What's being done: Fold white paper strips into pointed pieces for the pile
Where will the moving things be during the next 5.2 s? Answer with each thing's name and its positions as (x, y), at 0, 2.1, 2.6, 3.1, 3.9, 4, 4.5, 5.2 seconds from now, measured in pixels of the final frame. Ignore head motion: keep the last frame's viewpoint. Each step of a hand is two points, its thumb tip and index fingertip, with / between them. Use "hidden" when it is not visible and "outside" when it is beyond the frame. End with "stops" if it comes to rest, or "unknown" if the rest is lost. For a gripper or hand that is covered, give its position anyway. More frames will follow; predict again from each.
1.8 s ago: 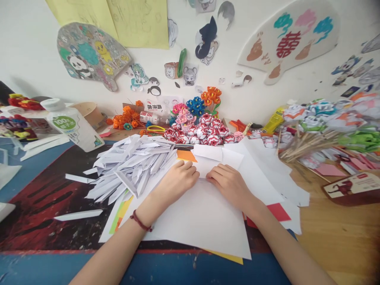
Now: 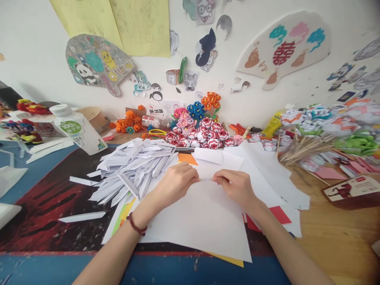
white paper strip: hidden (209, 143) (196, 149) (198, 156) (201, 156) (201, 156) (202, 155) (204, 168)
right hand: (217, 175)/(214, 182) (217, 151)/(213, 154) (202, 156)/(201, 156) (195, 162)/(196, 161) (204, 155)/(202, 152) (206, 154)/(204, 153) (208, 153)/(207, 156) (207, 153)/(208, 156)

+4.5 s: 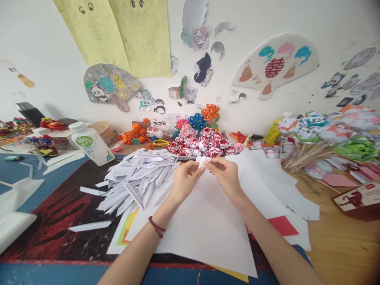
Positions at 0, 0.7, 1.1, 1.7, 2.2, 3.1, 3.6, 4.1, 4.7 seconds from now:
white paper strip: (202, 165) (205, 177) (203, 178) (203, 178) (201, 183) (205, 182) (205, 177) (213, 171) (215, 168)
left hand: (205, 168)/(205, 169) (206, 168)/(207, 173) (205, 165)/(203, 170) (203, 165)/(202, 169) (199, 164)/(199, 167) (204, 167)/(203, 174) (207, 169)/(205, 176) (210, 173)/(209, 180) (212, 173)/(210, 179)
right hand: (207, 162)/(208, 165) (207, 162)/(208, 165) (206, 164)/(207, 166) (206, 165)/(207, 167) (203, 168)/(204, 172) (208, 164)/(210, 170) (213, 161)/(213, 167) (219, 157)/(219, 162) (225, 153)/(223, 157)

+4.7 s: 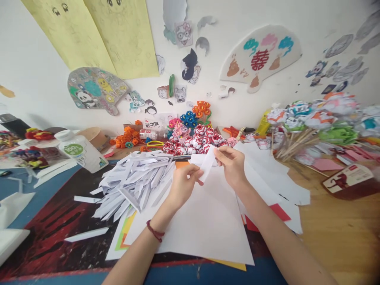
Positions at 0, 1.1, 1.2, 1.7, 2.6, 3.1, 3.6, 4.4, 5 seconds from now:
white paper strip: (207, 165) (193, 174) (192, 174) (197, 171) (198, 173) stops
left hand: (204, 170)/(203, 175) (183, 162)/(186, 164) (183, 162)/(185, 163) (190, 165)/(193, 158) (188, 159)/(190, 164) (189, 161)/(191, 164) stops
right hand: (216, 149)/(214, 153) (191, 170)/(189, 168) (190, 172)/(190, 171) (193, 167)/(197, 172) (194, 168)/(194, 173) (195, 165)/(192, 165) (194, 166)/(209, 174) (195, 166)/(204, 174) (193, 171)/(192, 169)

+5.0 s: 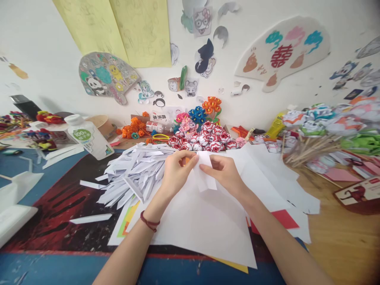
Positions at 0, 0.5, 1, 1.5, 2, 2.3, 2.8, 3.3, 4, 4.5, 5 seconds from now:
white paper strip: (205, 172) (208, 174) (208, 175) (209, 174) (208, 177) (207, 174) (207, 180) (214, 175) (209, 152) (208, 151) (204, 150)
left hand: (198, 157)/(197, 160) (200, 158)/(199, 161) (199, 156)/(200, 160) (200, 158)/(200, 160) (199, 158)/(199, 162) (198, 157)/(199, 162) (199, 162)/(200, 166) (199, 159)/(200, 162) (202, 161)/(199, 164) (199, 165)/(205, 155) (199, 164)/(202, 166)
right hand: (202, 167)/(200, 164) (204, 163)/(206, 169) (202, 165)/(220, 172) (203, 164)/(212, 173) (202, 166)/(206, 172) (203, 165)/(204, 170) (202, 165)/(201, 168) (210, 159)/(209, 162) (207, 160)/(205, 163) (209, 159)/(213, 168) (209, 158)/(209, 167)

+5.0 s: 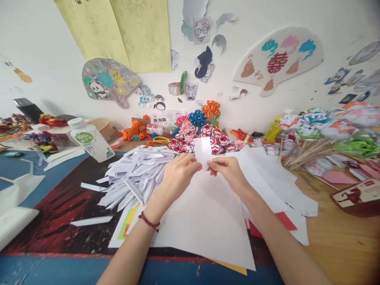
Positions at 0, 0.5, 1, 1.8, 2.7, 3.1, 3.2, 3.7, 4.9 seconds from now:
white paper strip: (203, 153) (204, 149) (205, 150) (205, 152) (209, 150) (211, 148) (212, 148) (212, 149) (205, 153)
left hand: (198, 167)/(201, 168) (202, 163)/(201, 164) (201, 162)/(200, 166) (203, 166)/(199, 170) (205, 166)/(206, 172) (208, 167)/(205, 172) (207, 167)/(205, 172) (209, 166)/(207, 172) (200, 164)/(201, 172)

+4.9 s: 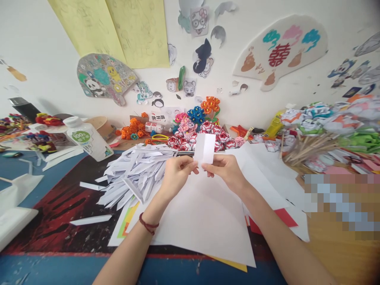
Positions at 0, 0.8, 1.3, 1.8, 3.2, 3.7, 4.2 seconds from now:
white paper strip: (204, 150) (203, 169) (204, 171) (204, 174) (208, 177) (206, 177) (207, 181)
left hand: (198, 162)/(199, 170) (194, 158)/(193, 159) (200, 164)/(202, 162) (199, 161)/(198, 164) (199, 160)/(199, 164) (198, 160)/(199, 165) (198, 163)/(199, 168)

